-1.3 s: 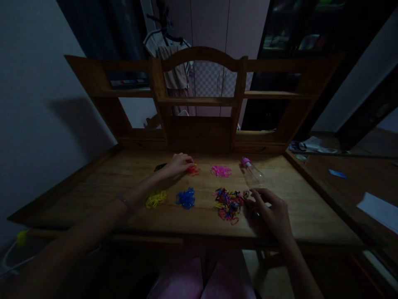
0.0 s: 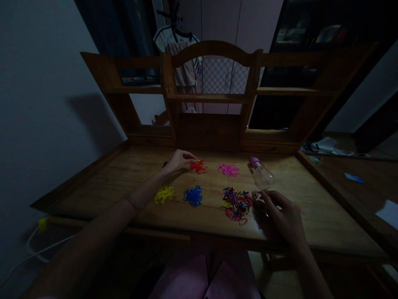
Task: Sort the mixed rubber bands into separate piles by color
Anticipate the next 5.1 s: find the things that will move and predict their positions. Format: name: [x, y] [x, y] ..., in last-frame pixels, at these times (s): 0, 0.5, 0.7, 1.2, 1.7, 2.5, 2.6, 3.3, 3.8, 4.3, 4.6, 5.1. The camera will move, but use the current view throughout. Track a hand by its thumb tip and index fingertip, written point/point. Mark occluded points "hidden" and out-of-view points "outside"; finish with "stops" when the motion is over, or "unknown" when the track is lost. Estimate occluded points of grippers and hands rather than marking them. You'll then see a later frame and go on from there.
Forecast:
yellow rubber band: [197, 160] [164, 191] hidden hidden hidden hidden hidden hidden hidden hidden hidden hidden
left hand: [197, 161]/[197, 160] [165, 190]/[165, 191] [164, 183]/[165, 184] [231, 217]/[236, 213] [232, 216]/[242, 212] [230, 192]/[239, 194] [230, 188]/[238, 190] [237, 186]/[242, 186] [240, 192]/[239, 192] [239, 187]/[237, 186] [239, 190]/[237, 189] [239, 192]/[237, 190]

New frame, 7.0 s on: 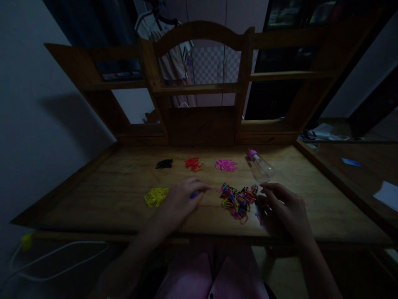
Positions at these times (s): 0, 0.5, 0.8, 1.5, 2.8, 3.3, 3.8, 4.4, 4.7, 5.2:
left hand: [202, 190]/[208, 189] [240, 196]/[244, 199] [240, 192]/[241, 195] [241, 188]/[239, 188] [236, 183]/[236, 186] [235, 186]/[231, 182] [191, 179]/[192, 177] [153, 189]/[155, 188] [180, 208]/[185, 204] [226, 196]/[231, 188]
right hand: [265, 191]/[262, 188] [263, 192]/[259, 191] [263, 191]/[259, 191] [265, 191]/[260, 192] [263, 192]/[259, 191] [263, 192]/[259, 191] [263, 191]/[259, 192] [241, 188]/[240, 188] [237, 190]/[235, 189] [242, 187]/[237, 183]

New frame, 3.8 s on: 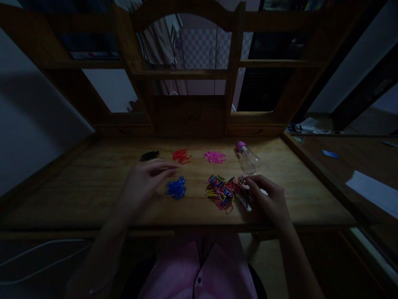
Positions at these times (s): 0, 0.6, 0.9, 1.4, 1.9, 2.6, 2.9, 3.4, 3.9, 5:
blue rubber band: hidden hidden hidden hidden hidden [221, 180] [198, 185] [171, 187] hidden hidden
left hand: [175, 171]/[177, 170] [135, 182]/[138, 181] [164, 201]/[170, 197] [213, 187]/[217, 180] [219, 183]/[219, 182] [223, 184]/[224, 184] [194, 190]/[196, 189] [169, 190]/[170, 186] [214, 203]/[218, 201] [213, 199]/[217, 203]
right hand: [249, 182]/[246, 182] [228, 180]/[227, 179] [224, 182]/[222, 181] [229, 179]/[224, 174] [237, 174]/[236, 173] [227, 181]/[224, 177] [204, 185]/[202, 183] [201, 175]/[196, 177] [258, 190]/[253, 183] [230, 170]/[228, 167]

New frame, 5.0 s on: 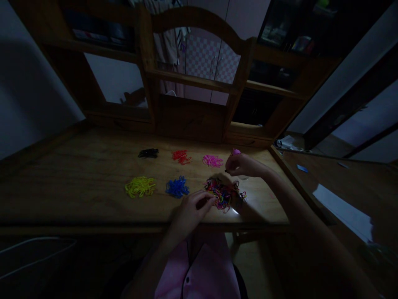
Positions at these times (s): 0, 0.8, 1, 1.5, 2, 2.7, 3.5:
red rubber band: [226, 172] [190, 146] hidden hidden hidden hidden hidden
left hand: [216, 199]/[218, 203] [211, 195]/[214, 198] [212, 195]/[215, 198] [212, 195]/[214, 199] [209, 195]/[212, 195] [210, 198]/[213, 196] [207, 196]/[212, 190]
right hand: [229, 174]/[227, 171] [193, 148]/[192, 146] [224, 172]/[223, 171] [227, 185]/[225, 184] [243, 198]/[234, 196] [236, 200]/[233, 198] [236, 200]/[232, 199]

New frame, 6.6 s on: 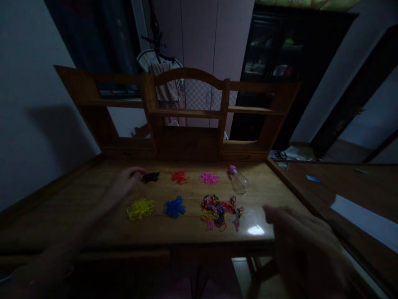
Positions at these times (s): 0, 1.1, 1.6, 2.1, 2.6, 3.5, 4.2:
bunch of pink rubber bands: [209, 227] [209, 227] [209, 227] [211, 223] [211, 225] [203, 212] [203, 164]
left hand: [144, 173]/[150, 172] [205, 226]/[210, 230] [210, 232]/[207, 230] [208, 223]/[214, 223] [202, 225]/[213, 224] [202, 213]/[210, 214] [201, 153]/[204, 155]
right hand: [273, 233]/[262, 216] [246, 208]/[241, 205] [241, 226]/[242, 230] [242, 219]/[240, 224] [237, 218]/[235, 219] [210, 215]/[207, 215] [241, 211]/[241, 211]

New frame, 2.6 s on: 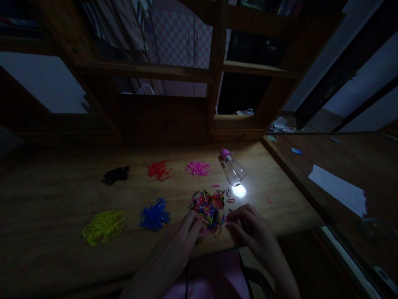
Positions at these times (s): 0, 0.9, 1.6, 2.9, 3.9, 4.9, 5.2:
bunch of pink rubber bands: [203, 230] [193, 227] [187, 158] hidden hidden hidden hidden
small bunch of black rubber bands: hidden hidden hidden [241, 217] [202, 191] [197, 202] [197, 205]
left hand: [191, 235]/[205, 230] [190, 228]/[201, 228] [183, 145]/[188, 145] [190, 217]/[200, 212] [202, 190]/[205, 182] [199, 196]/[199, 189] [202, 195]/[205, 187]
right hand: [233, 223]/[231, 222] [202, 236]/[198, 237] [240, 218]/[238, 214] [245, 222]/[244, 220] [225, 205]/[223, 200] [227, 203]/[227, 204] [227, 202]/[227, 202]

